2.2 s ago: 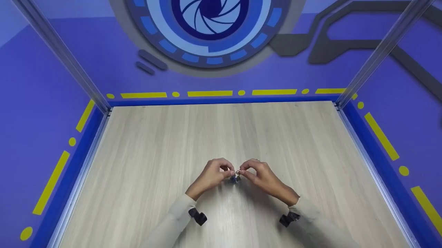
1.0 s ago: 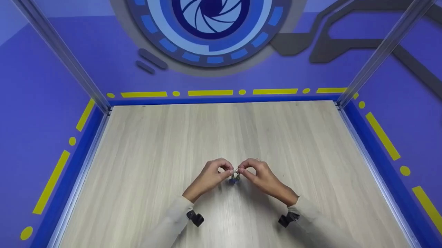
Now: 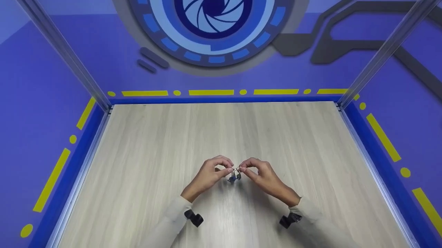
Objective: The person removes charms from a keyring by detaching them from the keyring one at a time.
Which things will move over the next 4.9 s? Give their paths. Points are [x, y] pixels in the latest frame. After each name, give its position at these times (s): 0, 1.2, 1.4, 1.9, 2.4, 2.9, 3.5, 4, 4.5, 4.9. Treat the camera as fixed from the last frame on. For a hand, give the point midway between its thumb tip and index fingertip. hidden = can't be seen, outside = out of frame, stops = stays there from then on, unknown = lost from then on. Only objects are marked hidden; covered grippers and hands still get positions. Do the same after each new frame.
left hand: [235, 172] [236, 172] [236, 172] [237, 171] [238, 171] [241, 170] [240, 166] [240, 166] [240, 167] [236, 163]

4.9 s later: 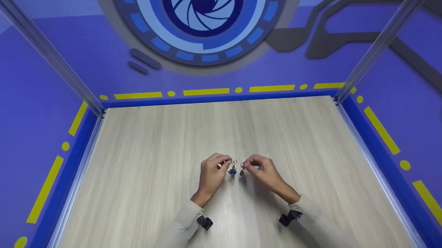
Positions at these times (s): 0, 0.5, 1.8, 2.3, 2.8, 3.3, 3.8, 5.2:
right hand: [246, 168] [250, 172] [246, 163] [238, 172] [234, 173] [238, 171] stops

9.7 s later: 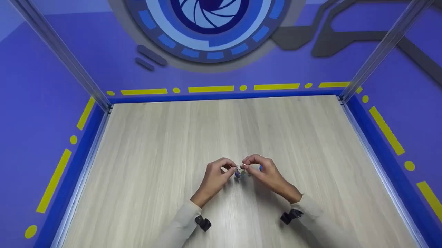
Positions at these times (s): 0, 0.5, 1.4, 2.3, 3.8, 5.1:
right hand: [246, 168] [247, 169] [248, 172] [249, 172] [250, 174] [249, 177]

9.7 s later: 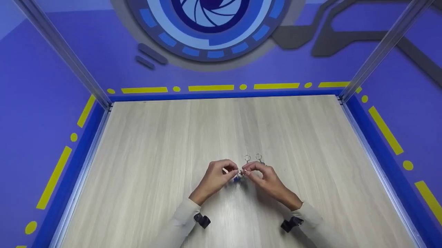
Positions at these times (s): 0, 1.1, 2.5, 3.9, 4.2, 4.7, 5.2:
metal keyring with blue charms: [239, 175] [238, 173] [229, 168] [231, 166] [232, 167] stops
left hand: [240, 173] [238, 171] [230, 165] [233, 163] [234, 164] [235, 165] [231, 164]
right hand: [248, 176] [248, 176] [237, 165] [237, 166] [237, 169] [237, 172] [240, 171]

